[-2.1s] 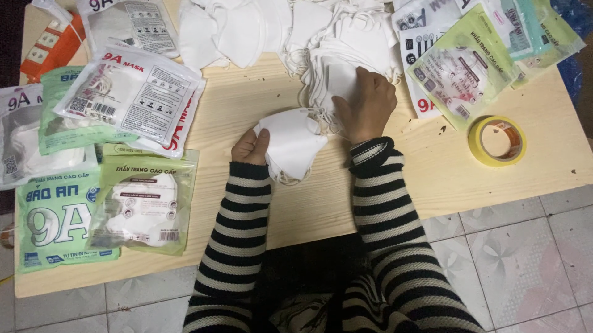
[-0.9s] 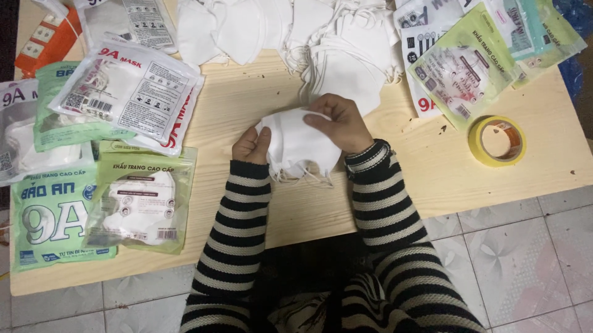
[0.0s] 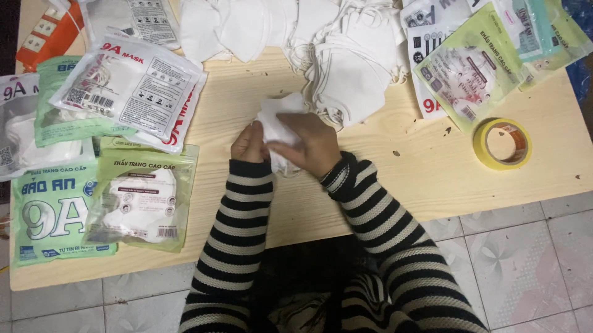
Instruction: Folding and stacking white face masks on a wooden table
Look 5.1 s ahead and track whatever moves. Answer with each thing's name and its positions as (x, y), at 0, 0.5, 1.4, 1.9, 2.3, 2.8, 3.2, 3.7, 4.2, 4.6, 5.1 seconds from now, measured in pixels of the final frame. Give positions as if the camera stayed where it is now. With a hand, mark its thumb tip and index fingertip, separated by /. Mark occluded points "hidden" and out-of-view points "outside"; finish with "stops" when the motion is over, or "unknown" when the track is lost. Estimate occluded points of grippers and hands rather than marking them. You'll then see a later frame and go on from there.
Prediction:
stack of white face masks: (282, 134) (282, 132) (277, 129) (289, 148) (277, 132) (297, 156) (297, 150) (292, 143) (282, 137) (294, 144) (297, 146)
white face mask: (284, 122) (284, 125) (311, 150) (304, 151) (304, 128) (300, 154) (299, 148) hidden hidden hidden hidden
white face mask: hidden hidden hidden hidden hidden hidden (356, 82) (346, 80) (326, 100) (299, 145) (299, 147)
left hand: (260, 122)/(268, 123) (259, 125)/(267, 133) (252, 123)/(266, 138) (272, 131)/(281, 130) (252, 123)/(259, 122) (274, 127)/(281, 124) (279, 130)/(279, 126) (264, 125)/(267, 116) (253, 125)/(256, 115) (264, 124)/(267, 116) (279, 124)/(277, 117)
right hand: (267, 143)/(276, 116) (281, 134)/(280, 117) (308, 131)/(303, 118) (299, 132)/(295, 128) (318, 106)/(313, 102) (292, 138)/(295, 133) (311, 109)/(315, 98) (342, 97)/(368, 63) (331, 92)/(342, 85) (295, 137)/(297, 126) (292, 136)/(297, 128)

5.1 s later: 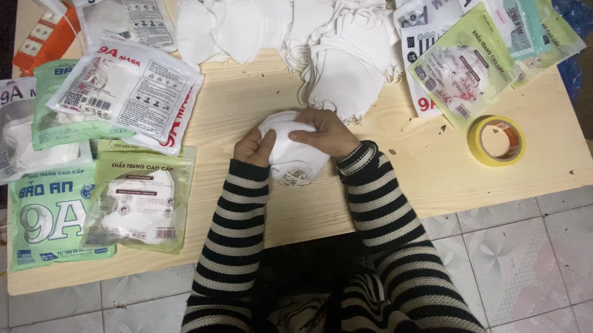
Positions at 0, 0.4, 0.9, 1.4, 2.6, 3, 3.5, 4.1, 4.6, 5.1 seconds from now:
white face mask: (347, 85) (347, 85) (349, 83) (330, 94) (322, 105) (322, 115) (319, 125) (366, 89) (287, 126) (287, 126)
left hand: (276, 124)/(273, 117) (263, 124)/(264, 119) (261, 126)/(265, 122) (263, 127)/(263, 122) (261, 130)/(263, 124) (258, 131)/(260, 126) (259, 129)/(260, 125) (259, 129)/(261, 123) (257, 122)/(259, 117) (255, 119)/(260, 116)
right hand: (288, 136)/(293, 129) (347, 83)/(355, 76) (352, 89)/(365, 74) (329, 102)/(332, 91) (341, 89)/(341, 83) (313, 104)/(319, 97) (318, 95)/(314, 98) (319, 93)/(316, 96) (302, 107)/(300, 111) (301, 107)/(300, 110)

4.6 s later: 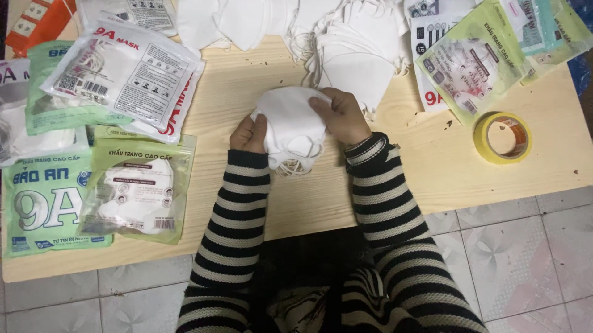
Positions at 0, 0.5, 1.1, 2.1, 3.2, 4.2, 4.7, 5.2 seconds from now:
stack of white face masks: (291, 131) (291, 130) (290, 127) (275, 119) (282, 129) (303, 148) stops
white face mask: (292, 118) (291, 119) (290, 119) (275, 113) hidden hidden hidden hidden
white face mask: hidden hidden hidden hidden (340, 80) (312, 152) (313, 152) (308, 153)
white face mask: hidden hidden hidden hidden hidden (361, 68) (352, 70) (349, 75)
left hand: (259, 114)/(262, 109) (258, 110)/(262, 108) (265, 107)/(267, 104) (241, 114)/(227, 99) (263, 121)/(260, 108) (276, 138)/(275, 138) (282, 138)/(281, 138) (276, 143)/(278, 141)
right hand: (307, 99)/(305, 104) (306, 99)/(305, 103) (305, 100)/(303, 104) (342, 77)/(340, 78) (358, 77)/(369, 66) (364, 89)/(395, 56) (360, 89)/(383, 63) (376, 77)/(378, 72)

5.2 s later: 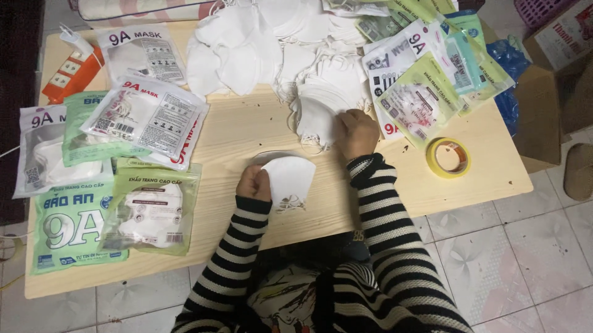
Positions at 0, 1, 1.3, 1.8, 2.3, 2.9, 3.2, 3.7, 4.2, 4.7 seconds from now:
white face mask: (318, 118) (293, 177) (294, 180) (294, 181) hidden hidden hidden hidden hidden hidden
white face mask: hidden (323, 111) (323, 111) (320, 113) (306, 163) (297, 181) (297, 182) (296, 182) hidden hidden
white face mask: hidden hidden hidden hidden hidden (323, 110) (320, 112) (320, 124) (297, 184) (298, 183)
right hand: (338, 120)/(340, 116) (308, 157)/(307, 156) (307, 144)/(312, 137) (332, 125)/(340, 106) (317, 151)/(319, 145) (311, 142)/(316, 136) (326, 131)/(341, 106) (331, 121)/(335, 118) (304, 170)/(305, 167) (329, 129)/(344, 102)

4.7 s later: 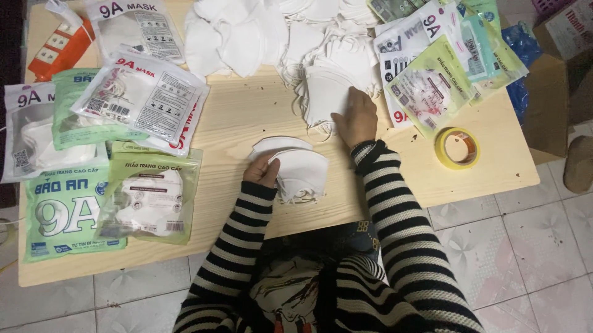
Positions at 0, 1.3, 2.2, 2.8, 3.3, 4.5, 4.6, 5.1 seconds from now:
white face mask: (327, 96) (303, 170) hidden hidden hidden hidden hidden hidden
white face mask: hidden (330, 96) (314, 143) (303, 173) (303, 174) hidden hidden hidden
white face mask: hidden hidden hidden (331, 89) (325, 95) (302, 170) stops
left hand: (277, 159)/(275, 151) (276, 161)/(273, 156) (279, 168)/(282, 158) (278, 162)/(280, 168) (278, 162)/(279, 168) (283, 162)/(275, 158) (281, 163)/(279, 160) (282, 165)/(279, 162)
right hand: (335, 116)/(353, 87) (313, 144)/(318, 135) (330, 130)/(334, 126) (330, 115)/(329, 105) (340, 103)/(347, 96) (320, 128)/(321, 111) (329, 111)/(337, 86) (339, 102)/(350, 91)

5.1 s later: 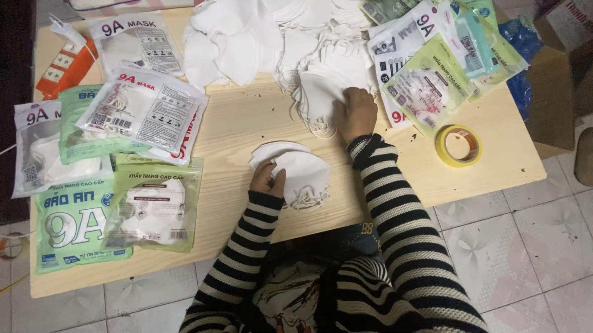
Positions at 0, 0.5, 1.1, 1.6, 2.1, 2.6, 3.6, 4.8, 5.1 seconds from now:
stack of white face masks: (293, 170) (292, 170) (290, 176) (287, 176) (293, 174) (285, 183) (262, 194) (282, 178) (282, 179)
bundle of white face masks: hidden hidden hidden hidden hidden hidden (295, 169) (292, 135) (292, 135)
white face mask: (323, 96) (333, 103) (315, 161) (312, 164) (297, 175) hidden hidden hidden hidden
white face mask: hidden hidden hidden hidden hidden hidden (327, 95) (323, 110) (323, 113)
left hand: (282, 169)/(279, 167) (281, 168)/(279, 164) (271, 163)/(269, 158) (271, 162)/(271, 155) (274, 168)/(270, 159) (279, 175)/(255, 170) (238, 186)/(247, 177) (262, 173)/(264, 164) (262, 172)/(264, 163)
right hand: (337, 105)/(346, 94) (360, 98)/(357, 92) (335, 147)/(336, 143) (336, 149)/(337, 144) (308, 163)/(309, 148) (320, 218)/(310, 199) (295, 173)/(309, 137) (333, 117)/(340, 99) (341, 105)/(336, 98)

